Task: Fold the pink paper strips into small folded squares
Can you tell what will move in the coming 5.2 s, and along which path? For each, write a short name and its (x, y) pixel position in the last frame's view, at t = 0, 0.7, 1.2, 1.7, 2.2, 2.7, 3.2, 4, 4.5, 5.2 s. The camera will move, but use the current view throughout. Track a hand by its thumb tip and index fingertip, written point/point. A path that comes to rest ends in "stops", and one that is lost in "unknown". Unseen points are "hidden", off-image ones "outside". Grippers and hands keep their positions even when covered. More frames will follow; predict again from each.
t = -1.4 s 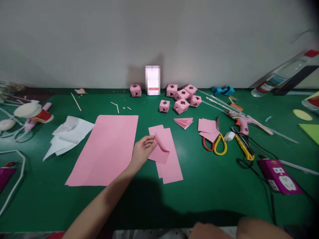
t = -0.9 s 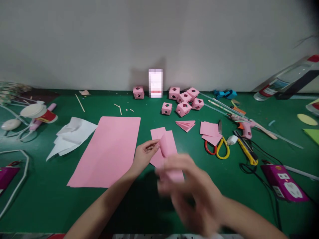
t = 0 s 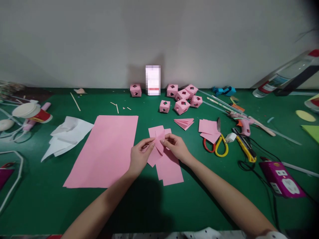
right hand: (161, 141)/(162, 142) (165, 137)/(165, 139) (167, 136)/(165, 136) (168, 136)/(166, 136) (168, 136)/(166, 135) (169, 137)/(170, 139) (168, 136)/(167, 137) (160, 143)/(165, 147) stops

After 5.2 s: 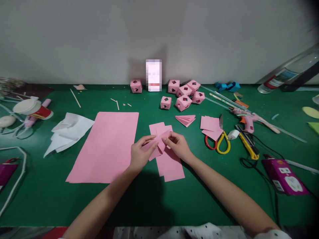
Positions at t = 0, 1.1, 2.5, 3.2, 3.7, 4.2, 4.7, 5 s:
pink paper strip: (157, 145) (157, 145) (160, 155) (161, 159) (160, 158) (159, 156) (158, 153) (158, 152)
left hand: (157, 142)/(155, 137) (157, 142)/(155, 138) (160, 145)/(159, 147) (161, 147)/(159, 151) (160, 145)/(158, 149) (159, 143)/(157, 147) (157, 143)/(155, 147) (157, 142)/(155, 146)
right hand: (163, 138)/(168, 144) (163, 138)/(168, 144) (166, 134)/(167, 140) (170, 131)/(168, 138) (166, 134)/(169, 143) (163, 136)/(169, 145) (162, 140)/(168, 149) (161, 142)/(167, 149)

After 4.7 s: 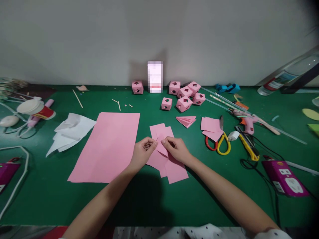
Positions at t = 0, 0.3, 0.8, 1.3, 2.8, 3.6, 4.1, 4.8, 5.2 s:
pink paper strip: (159, 153) (159, 153) (158, 151) (155, 152) (154, 148) (156, 156) (152, 151) (158, 158) (156, 154)
left hand: (158, 143)/(156, 147) (158, 143)/(155, 146) (156, 141)/(155, 144) (154, 139)/(152, 142) (152, 140)/(151, 139) (161, 147)/(159, 148) (150, 138)/(149, 140) (159, 146)/(157, 148) (157, 143)/(154, 146)
right hand: (163, 141)/(169, 149) (162, 143)/(168, 150) (161, 143)/(167, 150) (160, 147)/(165, 152) (163, 146)/(165, 149) (162, 148)/(162, 151) (164, 149)/(165, 151) stops

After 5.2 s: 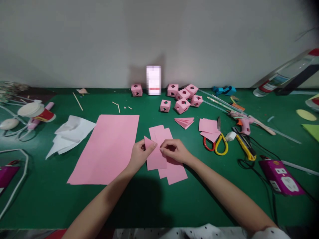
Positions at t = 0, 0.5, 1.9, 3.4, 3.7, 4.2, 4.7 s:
pink paper strip: (155, 155) (154, 155) (160, 161) (163, 164) (164, 166) (163, 168) (163, 164)
left hand: (156, 144)/(153, 147) (154, 142)/(152, 144) (157, 144)/(156, 147) (157, 143)/(156, 146) (159, 145)/(157, 147) (159, 145)/(158, 148) (161, 149)/(159, 152)

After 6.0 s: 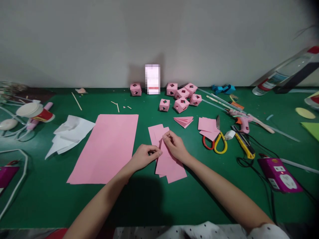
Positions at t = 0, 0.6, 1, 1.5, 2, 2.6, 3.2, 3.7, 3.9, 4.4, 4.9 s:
pink paper strip: (165, 159) (164, 157) (157, 151) (156, 145) (156, 142) (155, 143) (155, 143) stops
left hand: (162, 152)/(161, 157) (159, 148)/(158, 156) (154, 141)/(152, 147) (151, 139)/(150, 144) (145, 135)/(145, 127) (150, 139)/(151, 135) (154, 144)/(153, 137) (154, 142)/(153, 139) stops
right hand: (164, 137)/(164, 141) (160, 146)/(173, 147) (162, 144)/(170, 148) (163, 140)/(165, 145) (162, 139)/(164, 143) (161, 144)/(157, 135) (163, 140)/(161, 138) (163, 139)/(161, 139) (163, 139)/(161, 139) (163, 140)/(160, 139) (165, 137)/(163, 142)

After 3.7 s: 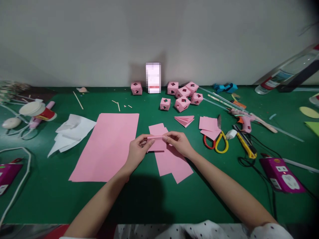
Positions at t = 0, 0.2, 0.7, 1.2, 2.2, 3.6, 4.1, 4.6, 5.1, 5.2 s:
pink paper strip: (157, 143) (157, 144) (157, 144) (157, 144) (158, 147) (159, 145) (161, 146) (162, 147) stops
left hand: (154, 141)/(154, 138) (155, 141)/(154, 138) (155, 140)/(154, 139) (154, 141)/(153, 139) (157, 142)/(156, 141) (157, 143)/(155, 136) (158, 144)/(158, 138) (159, 146)/(160, 137) stops

